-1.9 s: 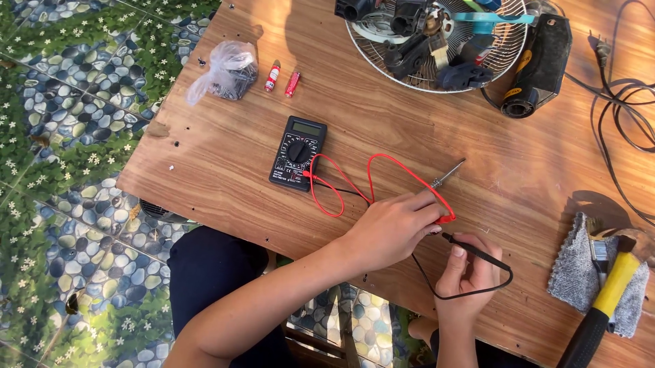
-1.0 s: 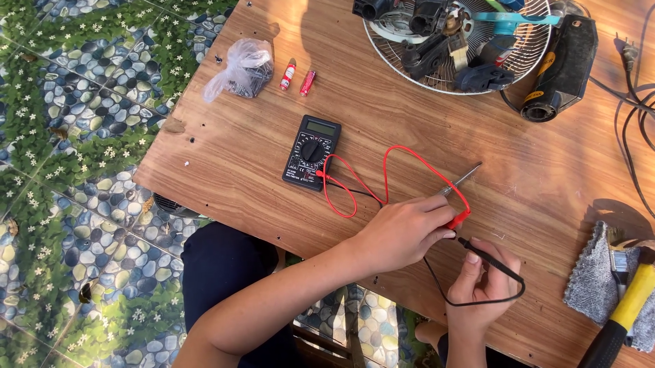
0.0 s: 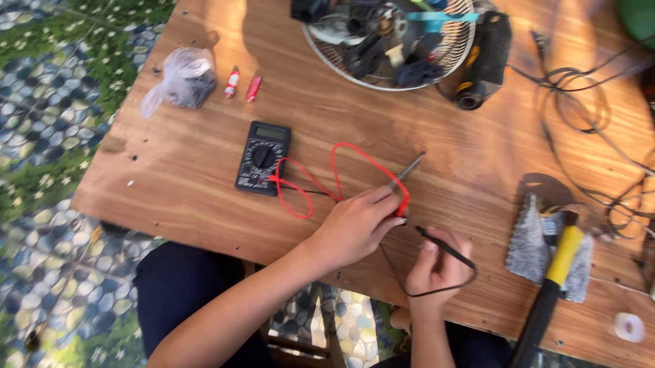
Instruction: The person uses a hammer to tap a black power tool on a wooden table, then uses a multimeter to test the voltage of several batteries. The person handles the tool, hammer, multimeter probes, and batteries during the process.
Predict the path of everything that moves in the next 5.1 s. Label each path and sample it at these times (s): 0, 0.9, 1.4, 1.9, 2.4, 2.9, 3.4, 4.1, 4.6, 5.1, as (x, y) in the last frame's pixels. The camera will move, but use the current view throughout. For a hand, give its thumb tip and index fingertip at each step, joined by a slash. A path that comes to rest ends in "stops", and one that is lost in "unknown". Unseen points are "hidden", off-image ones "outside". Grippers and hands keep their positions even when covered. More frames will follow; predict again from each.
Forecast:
red multimeter probe: (400, 209) (385, 169) (367, 140) (340, 173) (335, 176) stops
black multimeter probe: (443, 245) (477, 257) (476, 253) (412, 211) (399, 211) stops
9-volt battery: (402, 218) (383, 177) (371, 162) (369, 156) stops
red and white AA battery: (232, 83) (232, 83) (232, 83) (232, 83) (231, 82) (250, 86) (261, 95) (265, 100) (286, 91) (376, 167)
red AA battery: (253, 87) (253, 87) (253, 87) (253, 87) (253, 87) (253, 92) (252, 97) (256, 100) (275, 97) (366, 166)
left hand: (403, 219)/(391, 216) (388, 187)/(380, 178) (374, 149)/(365, 150) (328, 172)/(322, 171) (218, 82)/(225, 72) (255, 93)/(241, 83) (261, 104)/(246, 82) (268, 109)/(261, 97) (291, 96)/(284, 92) (376, 177)/(378, 165)
right hand: (433, 243)/(428, 231) (467, 256)/(460, 246) (465, 252)/(459, 242) (411, 231)/(416, 224) (419, 229)/(414, 223) stops

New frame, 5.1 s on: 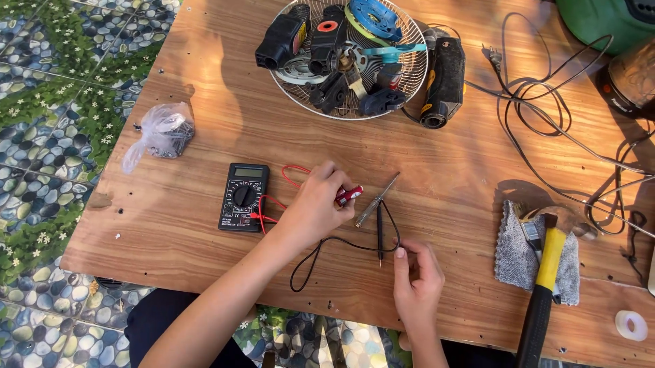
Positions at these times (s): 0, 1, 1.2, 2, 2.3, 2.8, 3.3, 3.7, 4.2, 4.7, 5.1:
red and white AA battery: (351, 193) (352, 195) (354, 181) (359, 178) (327, 159) (362, 180) (358, 192) (356, 200) (356, 200) (354, 202) (371, 172)
red AA battery: (341, 194) (344, 193) (345, 178) (345, 175) (317, 162) (347, 182) (335, 177) (327, 172) (330, 167) (323, 164) (323, 163)
left hand: (351, 204)/(350, 193) (353, 202)/(354, 190) (357, 188)/(355, 178) (360, 187)/(359, 178) (332, 168)/(328, 157) (363, 191)/(363, 178) (338, 208)/(357, 201) (331, 164)/(327, 147) (319, 173)/(330, 156) (326, 171)/(327, 156) (325, 172)/(324, 160)
right hand: (402, 250)/(396, 244) (399, 252)/(396, 245) (400, 252)/(396, 245) (399, 251)/(395, 245) (400, 252)/(396, 245) (399, 252)/(396, 245) (400, 253)/(397, 246) (401, 252)/(397, 247) (425, 254)/(424, 243) (364, 209)/(362, 202) (371, 181)/(373, 169)

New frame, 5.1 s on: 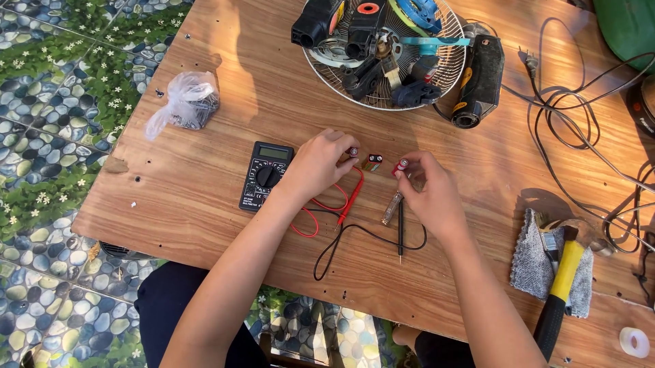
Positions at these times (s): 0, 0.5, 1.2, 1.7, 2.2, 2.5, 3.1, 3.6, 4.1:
9-volt battery: (372, 163) (375, 162) (343, 127) stops
red and white AA battery: (400, 167) (385, 164) (353, 128) (357, 131) (364, 143) (364, 128) (354, 128) stops
red AA battery: (352, 152) (363, 160) (333, 125) (317, 129) (316, 137) (322, 118) (332, 124) stops
left hand: (353, 162)/(353, 149) (364, 166)/(367, 157) (335, 131)/(341, 119) (327, 135)/(330, 112) (311, 145)/(311, 129) (321, 125)/(320, 115) (327, 132)/(331, 117) (328, 133)/(332, 118) (327, 129)/(328, 108)
right hand: (398, 176)/(402, 164) (382, 174)/(384, 157) (348, 135)/(348, 120) (349, 140)/(352, 119) (366, 148)/(364, 141) (360, 136)/(366, 124) (350, 141)/(356, 127) (349, 140)/(356, 127) (346, 142)/(358, 116)

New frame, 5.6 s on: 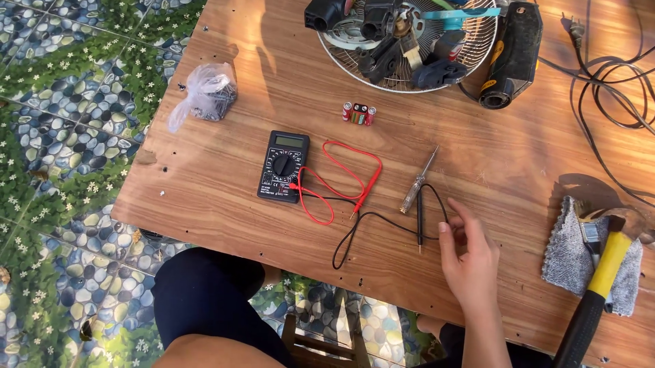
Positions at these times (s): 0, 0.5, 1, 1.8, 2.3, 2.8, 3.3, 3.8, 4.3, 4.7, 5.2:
red multimeter probe: (367, 189) (367, 189) (367, 189) (360, 184) (289, 90) (298, 102) (325, 105) (319, 97) (325, 100) (328, 100) (332, 101)
black multimeter probe: (420, 217) (418, 230) (421, 234) (481, 226) (458, 222) (434, 86) (395, 113) (391, 113) (391, 112) (387, 112) (384, 111)
right hand: (444, 227)/(449, 208) (447, 235)/(444, 212) (430, 239)/(428, 230) (487, 239)/(495, 229) (471, 233)/(471, 220) (437, 94)/(443, 86) (389, 110)/(393, 107) (387, 107)/(388, 106) (386, 108)/(388, 105) (381, 107)/(382, 105) (378, 106)/(378, 104)

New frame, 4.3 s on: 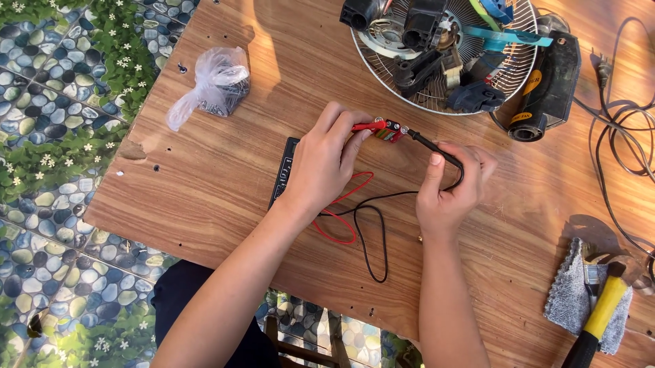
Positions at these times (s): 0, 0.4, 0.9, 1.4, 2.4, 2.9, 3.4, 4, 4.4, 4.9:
red multimeter probe: (367, 127) (370, 127) (375, 129) (377, 129) (381, 138) (387, 148) stops
left hand: (366, 131)/(371, 121) (369, 133)/(374, 125) (370, 136)/(375, 127) (371, 135)/(376, 129) (377, 142)/(383, 136) (371, 150)/(393, 142) (374, 147)/(395, 135) stops
right hand: (440, 150)/(442, 147) (434, 148)/(435, 146) (430, 146)/(431, 144) (429, 147)/(428, 145) stops

